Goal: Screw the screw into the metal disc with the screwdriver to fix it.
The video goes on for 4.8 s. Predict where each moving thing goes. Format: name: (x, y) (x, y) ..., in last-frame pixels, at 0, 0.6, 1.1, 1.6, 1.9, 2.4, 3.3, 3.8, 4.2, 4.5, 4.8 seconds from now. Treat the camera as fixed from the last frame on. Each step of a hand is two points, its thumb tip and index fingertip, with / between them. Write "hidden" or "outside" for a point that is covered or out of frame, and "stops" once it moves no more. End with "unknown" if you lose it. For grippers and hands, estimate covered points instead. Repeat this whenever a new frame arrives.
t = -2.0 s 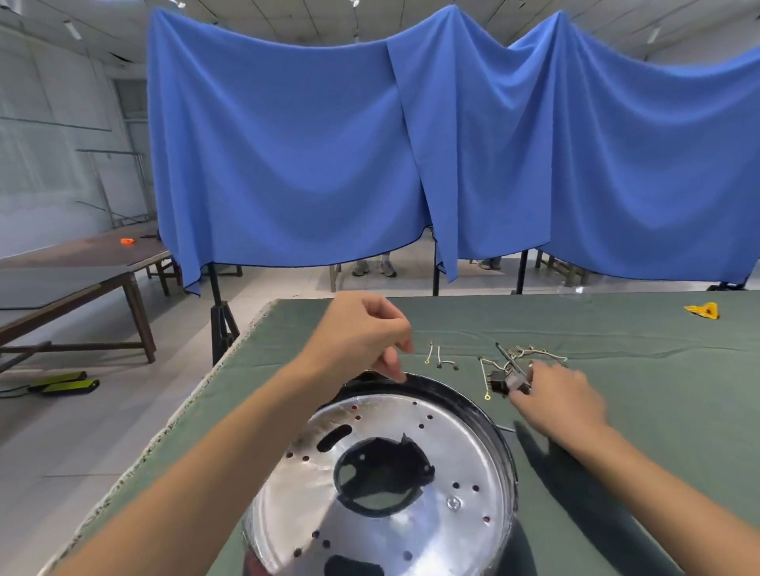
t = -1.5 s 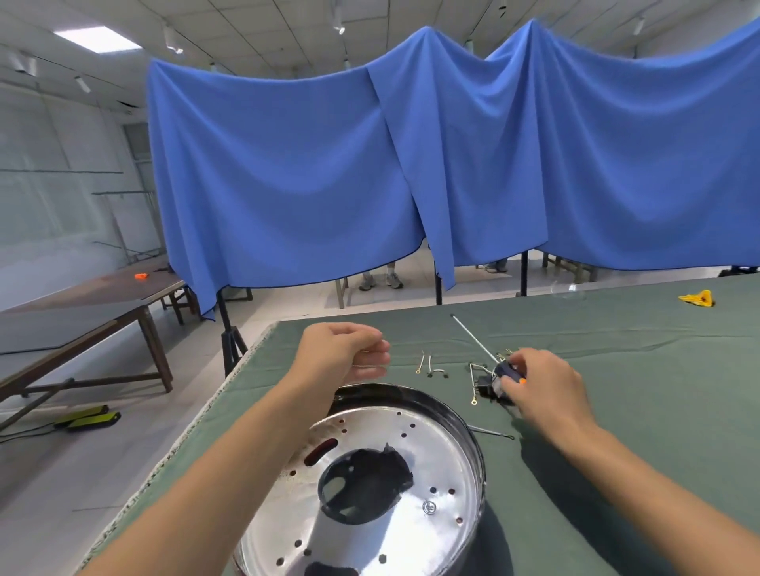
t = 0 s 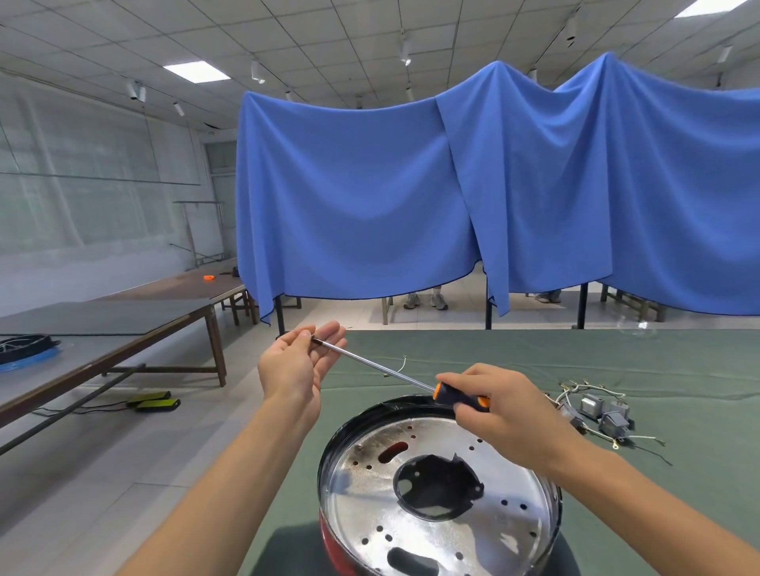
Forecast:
black and orange screwdriver: (444, 393) (460, 408) (459, 407) (465, 399) (458, 402) (457, 403) (462, 417) (435, 384) (433, 328) (411, 296) (411, 295)
small screw: (312, 338) (329, 338) (337, 346) (337, 341) (323, 348) (321, 339) (328, 342) (354, 320) (349, 344) (345, 362) (358, 378)
left hand: (304, 334)/(315, 328) (320, 332)/(332, 327) (332, 334)/(344, 331) (319, 343)/(325, 336) (319, 343)/(329, 335) (311, 335)/(321, 326) (320, 338)/(333, 334) (400, 348)/(411, 357) (393, 335)/(403, 348) (330, 382)/(341, 394) (344, 425)/(352, 439)
right hand: (456, 403)/(430, 394) (472, 412)/(451, 414) (477, 411)/(453, 419) (465, 403)/(450, 401) (463, 404)/(442, 404) (472, 411)/(445, 410) (478, 424)/(452, 428) (455, 376)/(445, 376) (415, 316)/(427, 322) (409, 267)/(426, 293) (414, 267)/(436, 282)

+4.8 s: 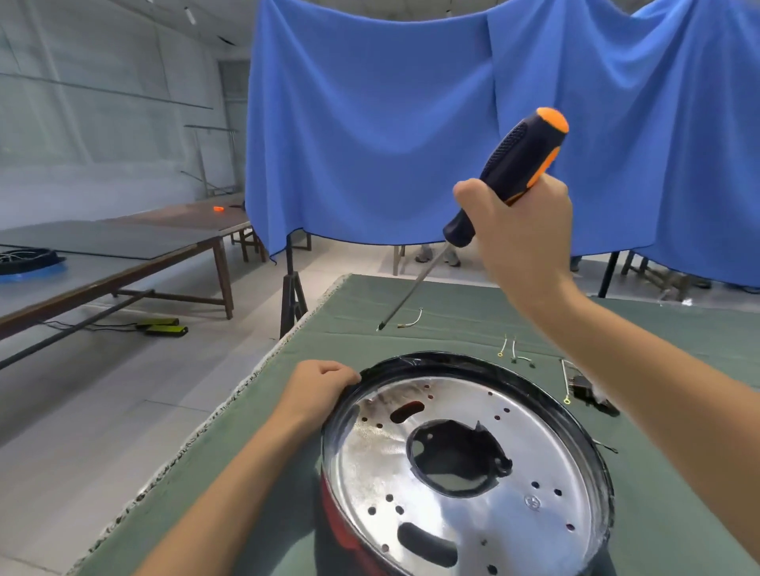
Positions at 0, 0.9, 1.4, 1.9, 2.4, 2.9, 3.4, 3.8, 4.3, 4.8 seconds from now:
black and orange screwdriver: (460, 230) (436, 260) (424, 269) (394, 263) (385, 266) (387, 268) (382, 266) (383, 267) (371, 271) (378, 277)
small screw: (380, 328) (373, 386) (367, 395) (362, 397) (359, 401) (356, 400) (357, 407) (357, 405) (355, 419) (355, 416)
left hand: (355, 377)/(362, 393) (363, 380)/(375, 391) (360, 383)/(372, 395) (359, 385)/(373, 393) (362, 376)/(372, 391) (385, 360)/(390, 360) (384, 363)/(387, 357) (378, 364)/(386, 367) (347, 396)/(365, 363) (347, 396)/(367, 369)
right hand: (466, 194)/(497, 214) (431, 217)/(445, 239) (417, 227)/(439, 248) (356, 219)/(384, 248) (349, 229)/(396, 249) (359, 208)/(383, 211) (355, 211)/(397, 178) (363, 178)/(393, 170) (333, 202)/(377, 184) (345, 208)/(390, 207)

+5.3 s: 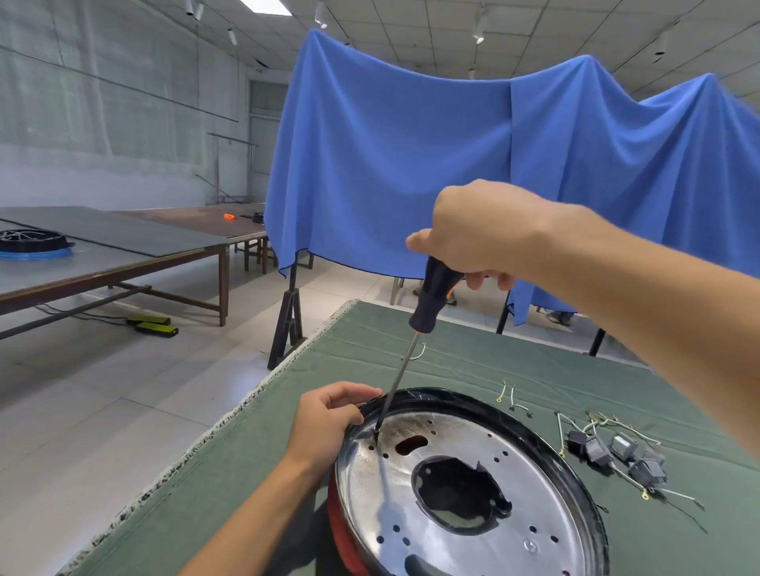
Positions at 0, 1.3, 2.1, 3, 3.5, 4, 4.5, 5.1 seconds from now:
right hand: (418, 237)/(453, 254) (421, 252)/(450, 265) (404, 271)/(411, 258) (403, 272)/(428, 269) (426, 253)/(448, 265) (404, 269)/(415, 254) (399, 257)/(427, 258) (405, 257)/(439, 261)

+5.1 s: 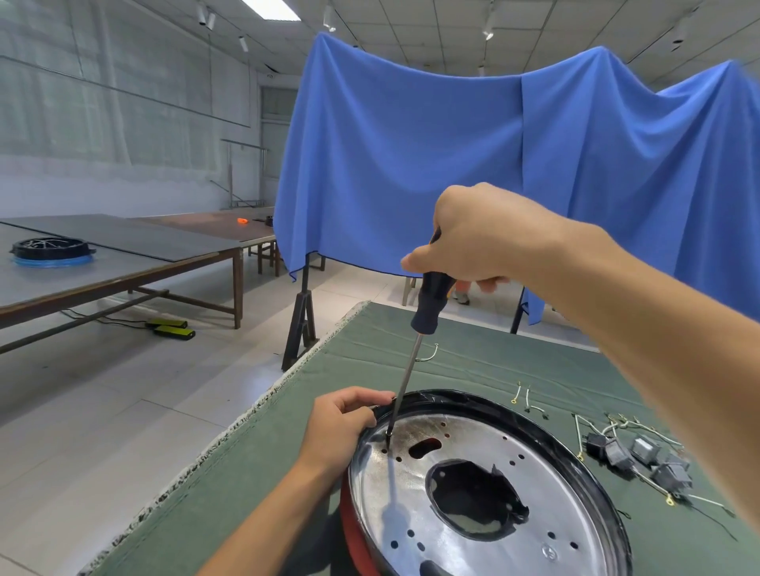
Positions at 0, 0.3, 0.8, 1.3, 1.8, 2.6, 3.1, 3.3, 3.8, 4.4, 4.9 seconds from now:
black and orange screwdriver: (425, 321) (427, 320) (427, 318) (438, 308) (481, 272) (504, 404) (490, 419) (487, 421) (489, 421) (503, 413) (534, 399)
round red cooker housing with metal disc: (477, 500) (476, 500) (476, 501) (487, 505) (505, 507) (563, 526) (558, 540) stops
small screw: (388, 441) (388, 440) (387, 439) (397, 435) (469, 438) stops
small screw: hidden hidden hidden hidden hidden hidden hidden hidden hidden (453, 408) (493, 408)
left hand: (367, 421)/(390, 402) (368, 422)/(391, 404) (367, 421)/(391, 404) (377, 421)/(401, 402) (394, 427)/(412, 399) (448, 420)/(460, 424) (376, 406)/(387, 393) (373, 410)/(376, 400) (382, 401)/(381, 407) (450, 388)/(456, 387) (488, 409)/(498, 415)
right hand: (414, 257)/(448, 261) (418, 274)/(439, 263) (420, 255)/(449, 255) (434, 237)/(465, 239) (483, 194)/(501, 203) (533, 417)/(547, 410) (498, 439)/(498, 435) (496, 440)/(497, 434) (491, 436)/(498, 435) (490, 426)/(517, 439) (494, 406)/(498, 425)

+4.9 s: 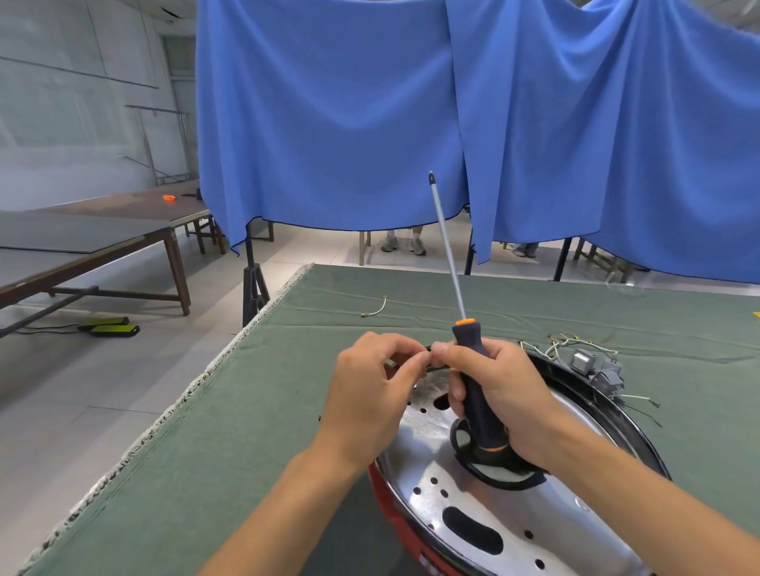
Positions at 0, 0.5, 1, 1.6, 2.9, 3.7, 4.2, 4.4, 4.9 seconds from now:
black and orange screwdriver: (468, 334) (467, 336) (470, 332) (473, 338) (443, 383) (446, 389) (449, 389) (443, 382) (427, 340)
small screw: (429, 350) (433, 352) (431, 344) (434, 342) (300, 335) (305, 337) (309, 331) (299, 300) (289, 313)
left hand: (426, 352)/(433, 357) (423, 353)/(442, 354) (433, 339)/(449, 367) (437, 338)/(449, 353) (298, 329)/(312, 329) (300, 330)/(314, 332) (302, 326)/(328, 330) (341, 318)/(360, 322) (339, 311)/(345, 316)
right hand: (429, 348)/(435, 367) (428, 349)/(439, 374) (431, 340)/(448, 367) (432, 342)/(450, 376) (419, 390)/(442, 388) (423, 394)/(447, 394) (423, 394)/(454, 403) (416, 389)/(450, 406) (473, 360)/(438, 330)

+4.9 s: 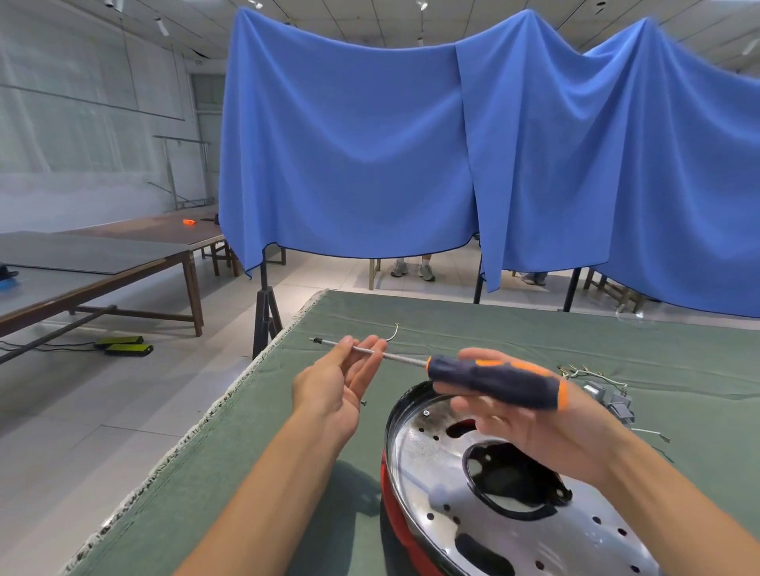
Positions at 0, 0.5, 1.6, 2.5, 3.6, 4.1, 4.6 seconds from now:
black and orange screwdriver: (442, 368) (538, 338) (505, 331) (486, 291) (475, 291) (469, 294) (428, 278)
round red cooker housing with metal disc: (518, 483) (518, 483) (465, 486) (448, 477) (448, 485) stops
small screw: (315, 340) (393, 316) (385, 329) (388, 339) (407, 396) stops
left hand: (358, 338)/(364, 343) (411, 323)/(432, 342) (343, 422)/(337, 447) (372, 395)/(371, 407) (356, 418)/(396, 405) stops
right hand: (485, 389)/(451, 359) (543, 330)/(519, 323) (504, 313)/(495, 324) (490, 260)/(489, 291) (477, 258)/(486, 282) (470, 262)/(475, 285) (400, 254)/(434, 273)

